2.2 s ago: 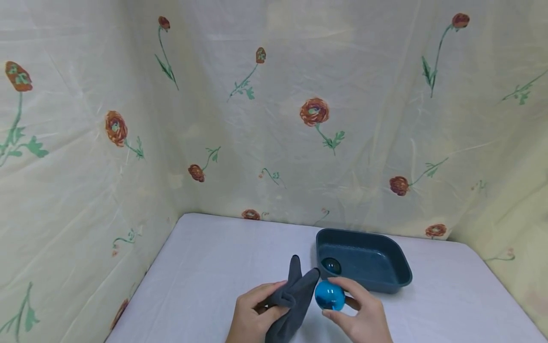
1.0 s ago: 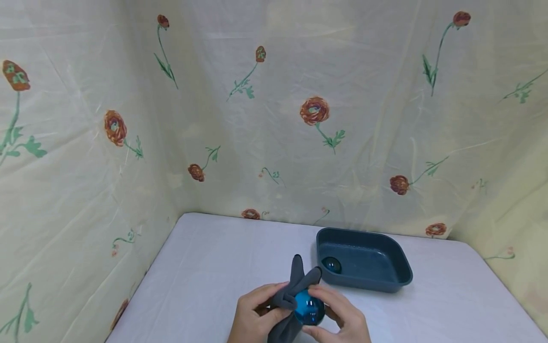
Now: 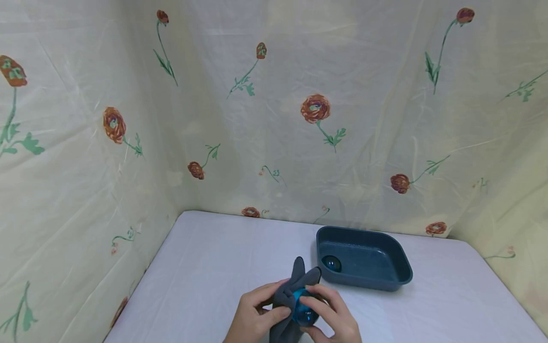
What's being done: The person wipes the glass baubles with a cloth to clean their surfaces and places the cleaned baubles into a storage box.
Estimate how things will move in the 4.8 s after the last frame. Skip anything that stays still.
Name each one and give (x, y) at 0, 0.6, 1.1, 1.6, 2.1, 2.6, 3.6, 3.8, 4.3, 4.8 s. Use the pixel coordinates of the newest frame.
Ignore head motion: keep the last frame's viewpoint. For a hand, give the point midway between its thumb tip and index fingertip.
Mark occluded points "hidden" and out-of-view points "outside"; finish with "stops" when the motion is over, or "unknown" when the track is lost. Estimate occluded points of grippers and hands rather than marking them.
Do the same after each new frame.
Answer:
left hand: (298, 283) (300, 285) (303, 288) (304, 293) (305, 292) (301, 288) (296, 281) (296, 281) (299, 285) (301, 288)
right hand: (309, 302) (311, 297) (314, 291) (316, 288) (316, 290) (312, 293) (307, 304) (307, 304) (310, 299) (312, 293)

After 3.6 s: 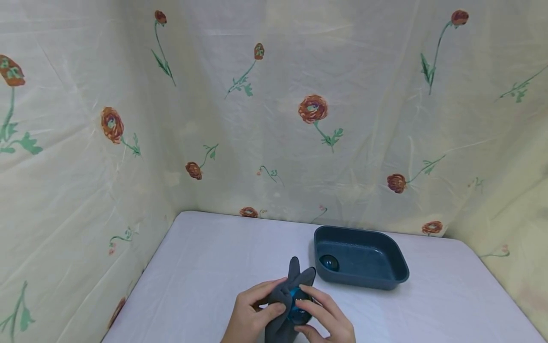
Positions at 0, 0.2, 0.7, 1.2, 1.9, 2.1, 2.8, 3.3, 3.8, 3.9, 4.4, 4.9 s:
left hand: (294, 280) (294, 280) (297, 284) (299, 287) (304, 294) (304, 294) (302, 288) stops
right hand: (305, 303) (305, 303) (308, 298) (310, 292) (315, 289) (315, 289) (312, 292) (310, 298) (310, 306) (310, 308) (311, 305) (313, 297)

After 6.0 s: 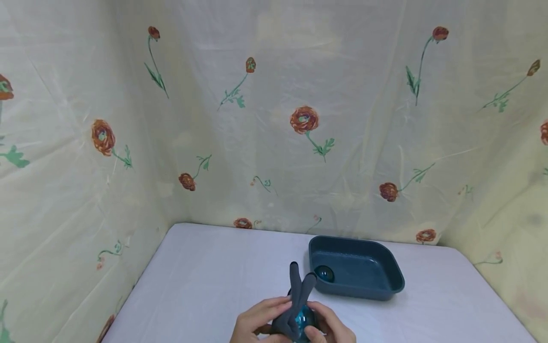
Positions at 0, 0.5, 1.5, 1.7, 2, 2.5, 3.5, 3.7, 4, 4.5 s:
left hand: (299, 308) (299, 307) (295, 299) (295, 298) (294, 298) (295, 300) stops
right hand: (312, 300) (311, 300) (306, 308) (305, 311) (305, 312) (306, 307) (310, 301) (310, 301) (310, 301) (307, 304)

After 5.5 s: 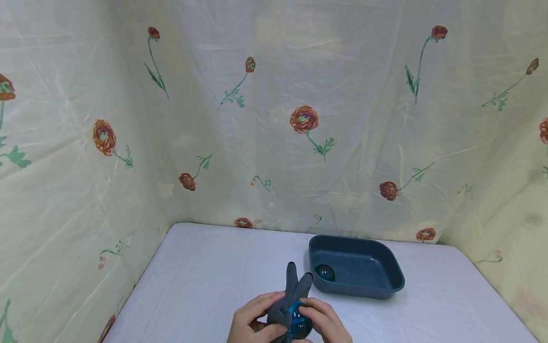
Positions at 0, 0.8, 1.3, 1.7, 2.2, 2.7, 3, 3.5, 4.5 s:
left hand: (294, 296) (296, 299) (298, 303) (299, 305) (300, 307) (300, 305) (299, 302) (298, 300) (297, 298)

